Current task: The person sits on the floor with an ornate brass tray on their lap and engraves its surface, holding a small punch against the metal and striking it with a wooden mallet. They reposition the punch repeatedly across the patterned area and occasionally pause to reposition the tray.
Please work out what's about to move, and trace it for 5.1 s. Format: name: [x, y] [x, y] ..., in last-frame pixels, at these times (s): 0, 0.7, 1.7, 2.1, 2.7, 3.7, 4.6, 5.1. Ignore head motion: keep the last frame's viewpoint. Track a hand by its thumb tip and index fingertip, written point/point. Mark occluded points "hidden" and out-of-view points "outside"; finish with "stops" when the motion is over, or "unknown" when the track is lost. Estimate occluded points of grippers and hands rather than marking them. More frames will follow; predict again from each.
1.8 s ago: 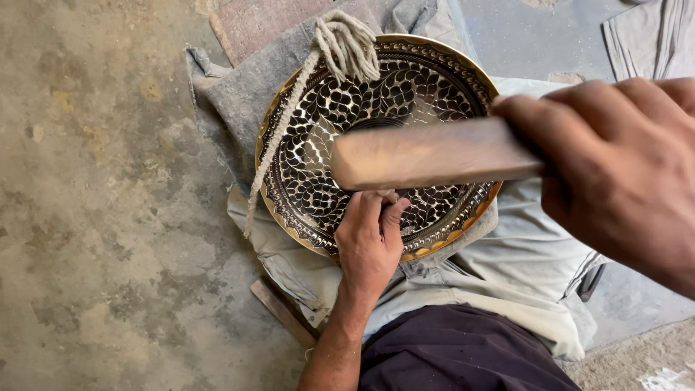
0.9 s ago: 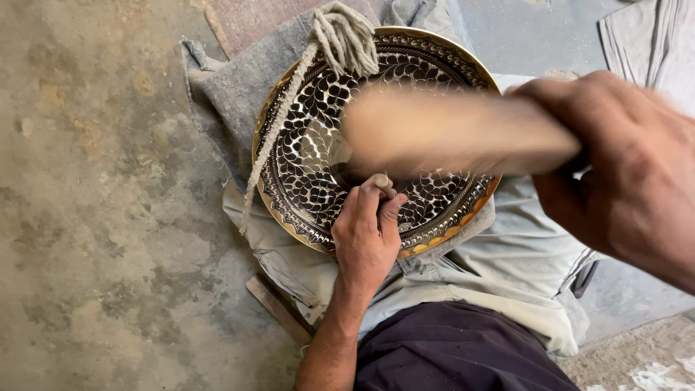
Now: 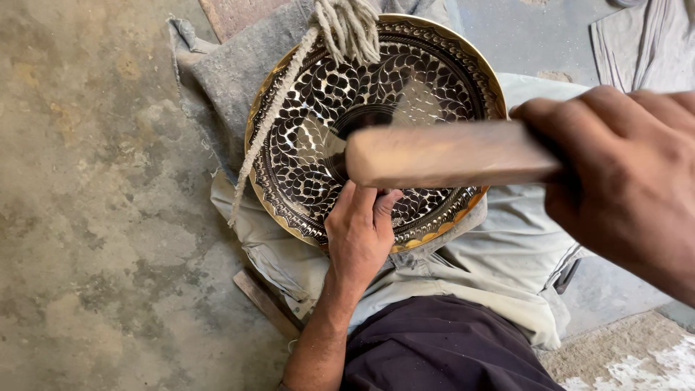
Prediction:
wooden mallet stick: [483, 152] [594, 196] [608, 159] [621, 52] [492, 109] [501, 52] [449, 109] [479, 80]
small engraving punch: [327, 226] [249, 293] [354, 193] [388, 178] hidden [396, 186] stops
left hand: [398, 190]/[387, 176] [277, 280]/[255, 278] [373, 197]/[363, 191] [405, 182]/[393, 171] [409, 186]/[398, 179] [410, 189]/[399, 184] stops
right hand: [547, 167]/[533, 111] [551, 207]/[565, 197] [566, 183]/[578, 172] [589, 126]/[612, 66] [542, 91]/[493, 51] [537, 109]/[502, 53] [512, 103]/[457, 55] [528, 112]/[483, 75]

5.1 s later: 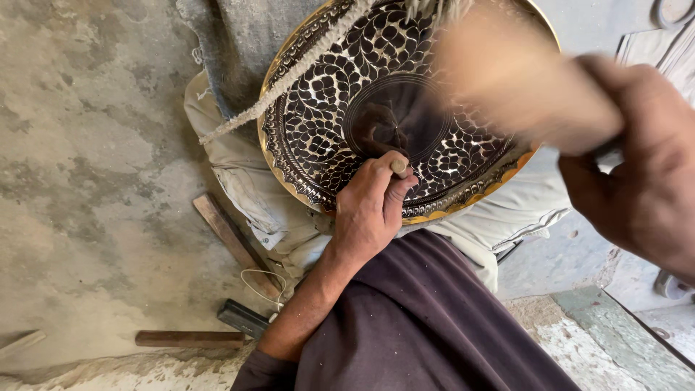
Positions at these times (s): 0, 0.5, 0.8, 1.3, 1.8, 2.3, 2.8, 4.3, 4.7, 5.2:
wooden mallet stick: [532, 87] [540, 89] [505, 151] [524, 126] [514, 159] [514, 165] [507, 160] [547, 105] [497, 145] [492, 147]
right hand: [563, 137]/[544, 86] [569, 145]/[550, 90] [592, 151]/[558, 93] [589, 159]/[549, 113] [585, 163]/[552, 115] [598, 175]/[562, 111] [594, 175]/[560, 119] [558, 153]/[536, 97] [557, 160]/[552, 112] [563, 153]/[544, 98]

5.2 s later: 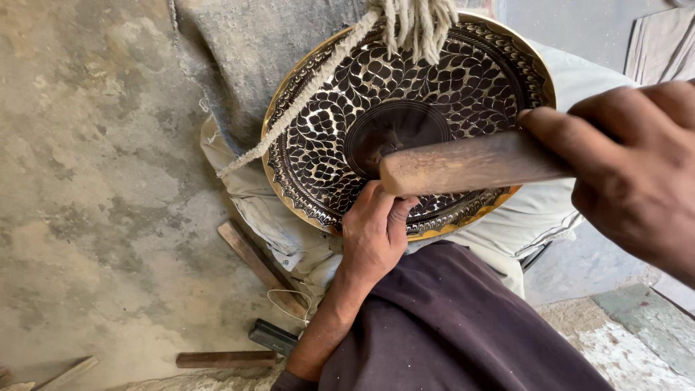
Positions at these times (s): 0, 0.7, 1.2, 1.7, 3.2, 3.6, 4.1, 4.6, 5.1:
wooden mallet stick: [494, 160] [490, 171] [517, 164] [506, 119] [506, 147] [613, 61] [515, 120] [513, 173] [512, 192]
right hand: [568, 160]/[539, 110] [580, 166]/[548, 122] [595, 166]/[584, 102] [558, 144]/[543, 88] [569, 134]/[544, 99] [591, 132]/[555, 105] [564, 159]/[543, 113] [583, 178]/[561, 137] [597, 213]/[565, 156]

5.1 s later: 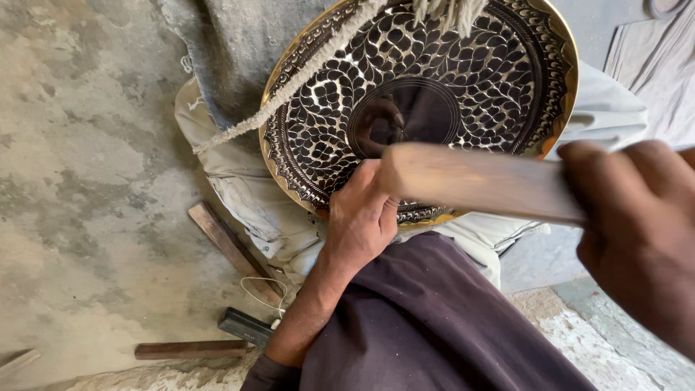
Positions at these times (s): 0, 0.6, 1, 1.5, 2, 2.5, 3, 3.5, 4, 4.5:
wooden mallet stick: [510, 185] [650, 132] [611, 139] [615, 154] [616, 155] [611, 154] [672, 96] [529, 103] [518, 101] [514, 102]
small engraving punch: hidden [294, 205] [365, 191] [314, 207] [266, 223] [326, 175] [381, 146] [386, 153] [389, 155] [392, 151]
left hand: [402, 183]/[407, 160] [323, 206]/[301, 190] [369, 203]/[365, 180] [355, 142]/[316, 135] [273, 237]/[255, 219] [355, 186]/[333, 175] [402, 170]/[386, 147] [402, 173]/[384, 152] [404, 174]/[386, 147] [405, 172]/[389, 145]
right hand: [591, 209]/[568, 151] [587, 172]/[614, 160] [560, 161]/[580, 155] [566, 165]/[590, 152] [565, 169]/[590, 151] [563, 169]/[585, 150] [582, 168]/[650, 102] [570, 108]/[542, 51] [571, 101]/[538, 56] [577, 119]/[562, 57]

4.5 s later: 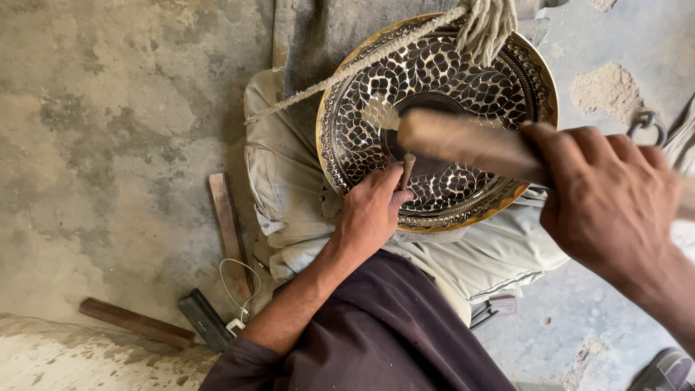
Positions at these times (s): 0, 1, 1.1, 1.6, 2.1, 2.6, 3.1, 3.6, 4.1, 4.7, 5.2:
wooden mallet stick: [510, 152] [509, 154] [513, 183] [525, 150] [515, 198] [520, 194] [519, 198] [560, 170] [527, 147] [492, 163] [503, 189]
small engraving punch: [406, 172] [413, 176] [412, 180] [417, 178] [417, 184] [419, 185] [418, 187] [407, 178] stops
left hand: [411, 194]/[405, 166] [409, 195]/[410, 172] [410, 195]/[410, 174] [411, 196]/[412, 175] [410, 196]/[412, 176] [403, 195]/[415, 177] [407, 198]/[417, 179] [410, 196]/[409, 171] [408, 197]/[409, 169] [405, 199]/[404, 175] [407, 198]/[413, 172]
right hand: [556, 176]/[550, 126] [552, 200]/[547, 166] [549, 198]/[548, 163] [547, 203]/[550, 168] [552, 214]/[550, 176] [543, 211]/[566, 183] [553, 214]/[569, 183] [572, 229]/[596, 183] [548, 200]/[568, 154] [540, 215]/[549, 167] [542, 222]/[539, 160]

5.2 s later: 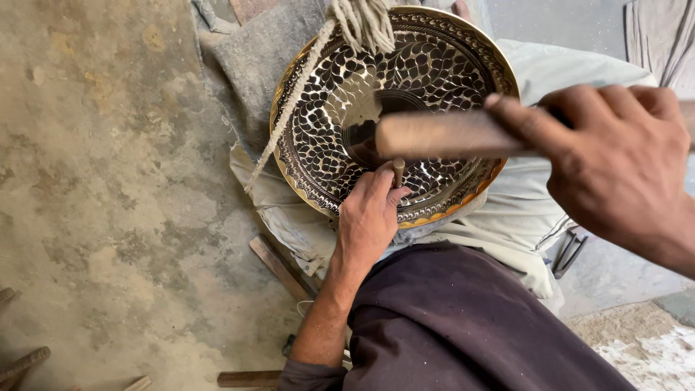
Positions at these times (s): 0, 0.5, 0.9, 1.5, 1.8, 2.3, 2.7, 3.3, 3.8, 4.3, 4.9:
wooden mallet stick: [494, 133] [501, 97] [528, 95] [532, 109] [487, 82] [480, 83] [507, 83] [494, 157] [494, 148] [494, 158] [532, 122]
right hand: [555, 145]/[514, 86] [551, 153]/[523, 103] [562, 152]/[537, 96] [566, 165]/[579, 117] [537, 145]/[544, 106] [542, 145]/[535, 91] [535, 136]/[522, 100] [543, 149]/[526, 120] [519, 148]/[521, 114] [545, 164]/[535, 128] [579, 151]/[579, 107]

